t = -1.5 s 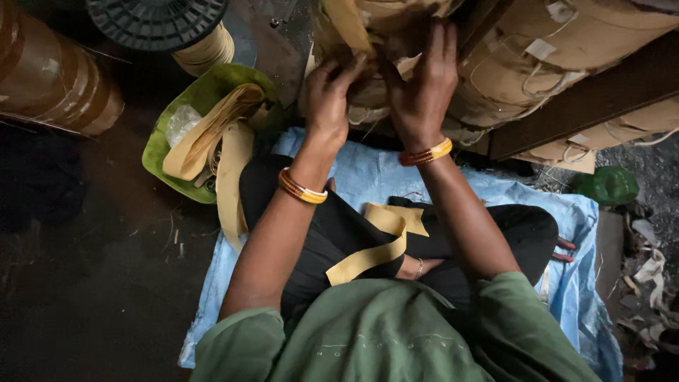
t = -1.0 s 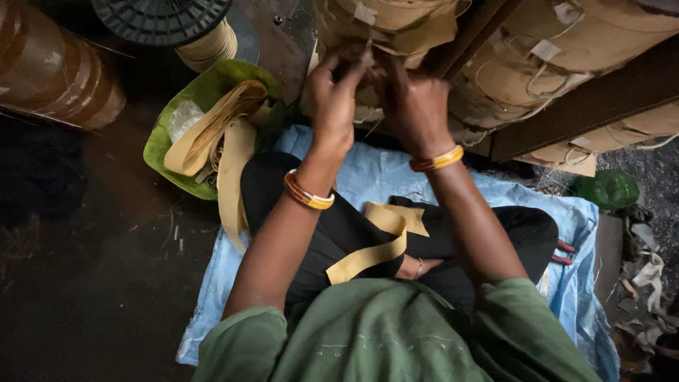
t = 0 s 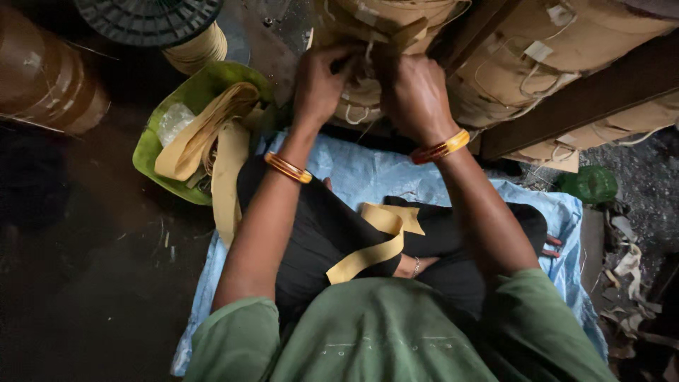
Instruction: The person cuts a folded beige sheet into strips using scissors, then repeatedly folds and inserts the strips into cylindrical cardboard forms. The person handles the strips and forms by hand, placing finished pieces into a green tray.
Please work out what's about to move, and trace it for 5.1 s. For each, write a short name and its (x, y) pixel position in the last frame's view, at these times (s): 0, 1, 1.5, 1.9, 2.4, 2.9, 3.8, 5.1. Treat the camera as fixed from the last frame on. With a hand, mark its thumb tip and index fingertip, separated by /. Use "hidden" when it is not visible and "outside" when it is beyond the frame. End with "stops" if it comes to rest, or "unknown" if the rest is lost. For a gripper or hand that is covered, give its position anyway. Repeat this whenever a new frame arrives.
short beige paper strip: (403, 38) (343, 54) (342, 84) (337, 98) (339, 50) (352, 51) hidden (350, 72)
left hand: (357, 59)/(359, 50) (348, 60)/(351, 63) (348, 83)/(343, 75) (351, 91)/(349, 96) (358, 66)/(358, 54) (361, 58)/(359, 52) (341, 65)/(343, 64) (354, 47)/(358, 45)
right hand: (383, 81)/(379, 73) (385, 78)/(377, 64) (381, 80)/(370, 55) (378, 88)/(376, 59) (367, 75)/(375, 71) (370, 79)/(379, 58) (367, 77)/(368, 61) (359, 83)/(369, 74)

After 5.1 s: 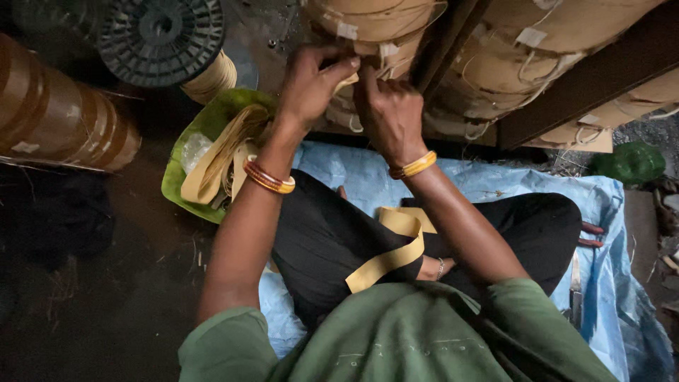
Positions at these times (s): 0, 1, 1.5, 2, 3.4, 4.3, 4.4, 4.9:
short beige paper strip: (347, 81) (355, 70) (342, 49) (360, 68) hidden (309, 76) (321, 78) (344, 82)
left hand: (347, 57)/(352, 54) (349, 71)/(355, 63) (343, 69)/(336, 63) (341, 64)/(347, 62) (339, 90)/(335, 74) (306, 101)/(309, 99) (317, 95)/(319, 93) (348, 91)/(340, 84)
right hand: (357, 90)/(365, 80) (355, 86)/(364, 65) (367, 89)/(367, 58) (360, 85)/(364, 61) (361, 145)/(360, 122) (635, 179)/(661, 143) (635, 179)/(660, 142) (639, 164)/(662, 149)

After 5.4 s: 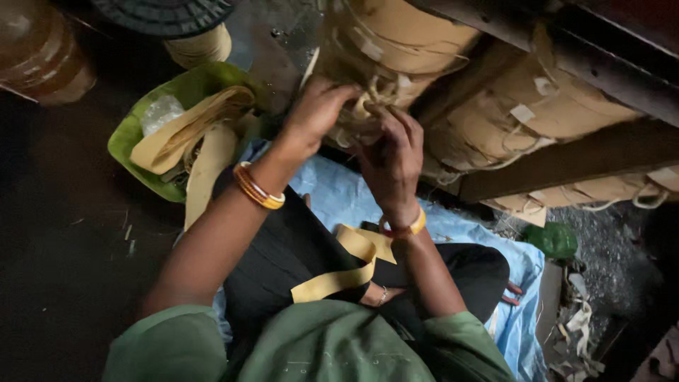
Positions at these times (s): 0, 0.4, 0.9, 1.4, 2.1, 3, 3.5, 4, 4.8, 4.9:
long beige paper strip: (359, 276) (359, 276) (359, 276) (359, 276) (359, 276) (359, 276) (359, 276) (354, 279) (446, 295) (443, 299)
left hand: (356, 87)/(365, 95) (349, 81)/(361, 87) (372, 113)/(384, 91) (376, 111)/(380, 85) (370, 108)/(369, 85) (359, 104)/(357, 104) (328, 155)/(327, 154) (350, 216)/(352, 210) (419, 282)/(418, 275) (420, 284)/(409, 275)
right hand: (357, 139)/(382, 119) (370, 114)/(360, 92) (391, 111)/(395, 98) (404, 121)/(407, 102) (370, 128)/(380, 97) (374, 116)/(379, 103) (390, 112)/(388, 81) (394, 253)/(397, 244) (499, 312)/(504, 304) (499, 319)/(499, 309)

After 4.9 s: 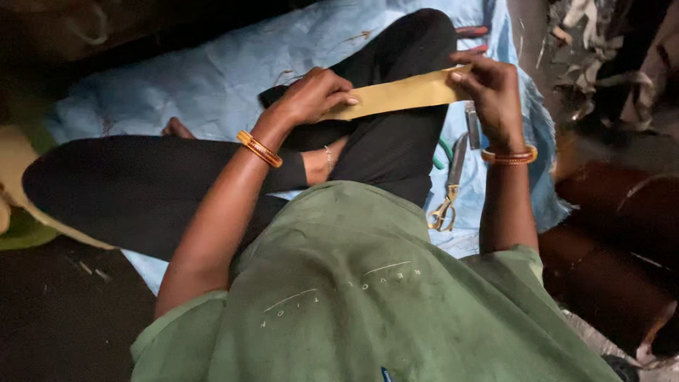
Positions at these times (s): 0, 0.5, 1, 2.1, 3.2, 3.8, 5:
long beige paper strip: (387, 98) (350, 100) (276, 95) (263, 111) stops
narrow folded beige paper strip: hidden hidden (418, 79) (426, 94) (394, 112) (361, 119) (271, 93)
left hand: (354, 102)/(340, 100) (345, 85)/(343, 86) (379, 85)/(377, 45) (373, 85)/(389, 89) (365, 127)/(367, 120) (325, 152)/(332, 141) (238, 124)/(252, 115)
right hand: (454, 74)/(451, 62) (458, 74)/(450, 75) (472, 76)/(461, 73) (474, 99)/(466, 95) (434, 30)/outside unknown

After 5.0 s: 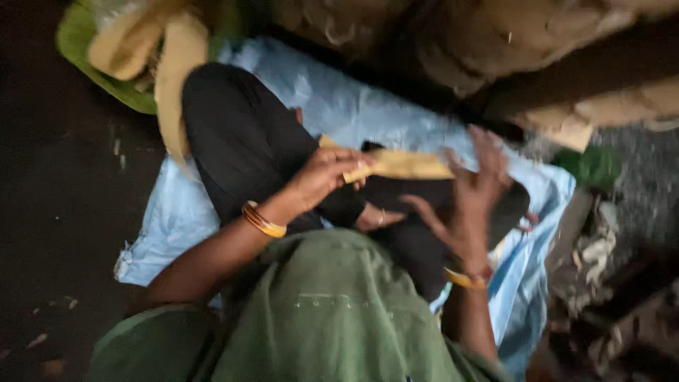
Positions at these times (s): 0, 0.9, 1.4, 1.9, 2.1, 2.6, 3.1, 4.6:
narrow folded beige paper strip: (398, 164) (369, 155) (350, 171) (347, 126) (353, 102) (342, 81) (359, 76) (358, 59)
left hand: (360, 164)/(371, 165) (363, 128)/(368, 119) (352, 109)/(361, 99) (340, 92)/(340, 71) (330, 62)/(327, 43) (328, 33)/(326, 15) (337, 47)/(333, 27) (339, 44)/(340, 23)
right hand: (422, 194)/(454, 154) (359, 159)/(362, 145) (375, 127)/(359, 100) (354, 96)/(353, 90) (359, 81)/(353, 78) (340, 45)/(333, 38) (353, 54)/(349, 38) (371, 86)/(363, 86)

